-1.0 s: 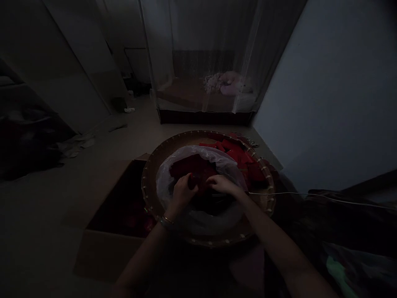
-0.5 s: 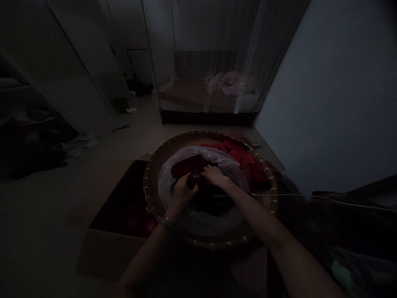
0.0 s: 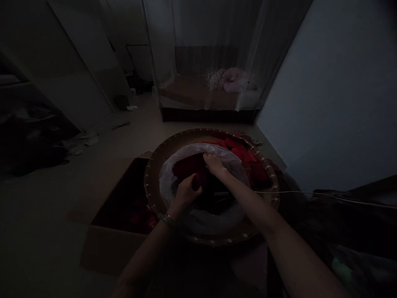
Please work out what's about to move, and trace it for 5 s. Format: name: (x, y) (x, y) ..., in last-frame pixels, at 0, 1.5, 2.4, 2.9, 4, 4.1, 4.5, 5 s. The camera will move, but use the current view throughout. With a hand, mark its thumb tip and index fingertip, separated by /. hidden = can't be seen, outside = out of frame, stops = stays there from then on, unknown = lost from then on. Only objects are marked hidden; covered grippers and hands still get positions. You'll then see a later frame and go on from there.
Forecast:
red fabric strip: (199, 181) (206, 177) (208, 177) (203, 177) (200, 179) (200, 178) (201, 175) (200, 173)
right hand: (207, 165)/(205, 158) (218, 181)/(211, 173) (217, 173)/(216, 169) (205, 176)/(203, 170) (203, 181)/(200, 181) (202, 183)/(200, 182) (202, 182)/(199, 174) (205, 177)/(197, 169)

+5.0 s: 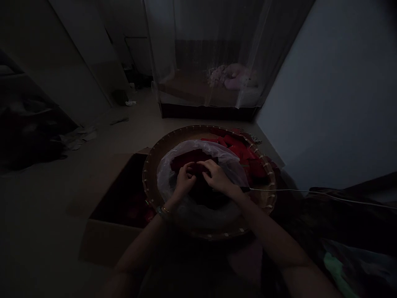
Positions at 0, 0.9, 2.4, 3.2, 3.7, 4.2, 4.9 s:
red fabric strip: (198, 169) (198, 171) (203, 182) (204, 177) (207, 176) (204, 181) (200, 172)
black corded hair straightener: (242, 190) (242, 190) (242, 190) (242, 190) (242, 190) (242, 190) (227, 191)
right hand: (203, 173)/(194, 165) (200, 179)/(199, 178) (206, 174)/(208, 174) (206, 180)/(205, 177) (209, 172)/(208, 171) (208, 171)/(209, 172) (226, 201)/(220, 187)

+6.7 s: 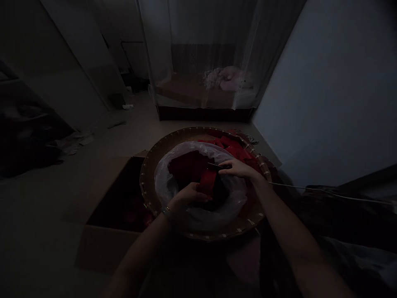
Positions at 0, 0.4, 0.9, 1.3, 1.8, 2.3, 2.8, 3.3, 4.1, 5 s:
red fabric strip: (208, 182) (206, 183) (208, 184) (207, 186) (207, 184) (203, 178) (204, 183) (189, 170) (202, 166) (198, 171)
black corded hair straightener: (223, 168) (222, 169) (224, 167) (223, 172) (223, 168) (223, 175) (222, 191) stops
left hand: (211, 200)/(212, 194) (210, 199)/(212, 192) (211, 202)/(213, 195) (211, 201)/(213, 194) (210, 201)/(212, 193) (208, 194)/(208, 187) (203, 174)/(204, 176) (195, 177)/(195, 171) (195, 173)/(195, 170) (194, 174)/(193, 171)
right hand: (218, 173)/(216, 168) (217, 175)/(214, 168) (217, 171)/(216, 165) (214, 177)/(213, 171) (217, 172)/(216, 165) (215, 177)/(215, 171) (206, 174)/(206, 177) (202, 152)/(195, 149) (202, 169)/(203, 158) (204, 171)/(200, 161)

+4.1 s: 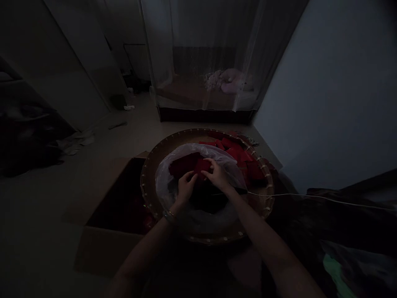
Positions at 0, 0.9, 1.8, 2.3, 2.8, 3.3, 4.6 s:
red fabric strip: (203, 168) (199, 173) (204, 176) (203, 180) (201, 180) (196, 180) (196, 179)
black corded hair straightener: (236, 191) (236, 191) (236, 191) (236, 191) (236, 191) (228, 182) (227, 182)
left hand: (196, 175)/(196, 172) (195, 176)/(194, 173) (199, 184)/(200, 179) (198, 189)/(196, 170) (197, 188)/(199, 178) (197, 186)/(196, 175) (196, 185)/(195, 175)
right hand: (203, 170)/(204, 159) (206, 173)/(202, 163) (207, 178)/(204, 175) (208, 175)/(202, 180) (211, 174)/(205, 180) (215, 196)/(206, 186) (213, 186)/(210, 180)

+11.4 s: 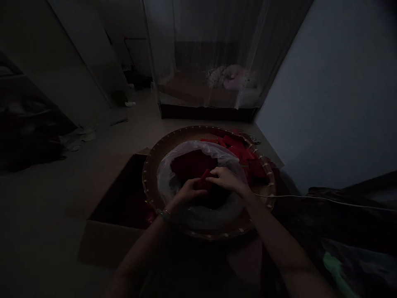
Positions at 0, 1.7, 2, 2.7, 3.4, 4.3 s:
right hand: (206, 179)/(208, 182) (214, 167)/(207, 168) unknown

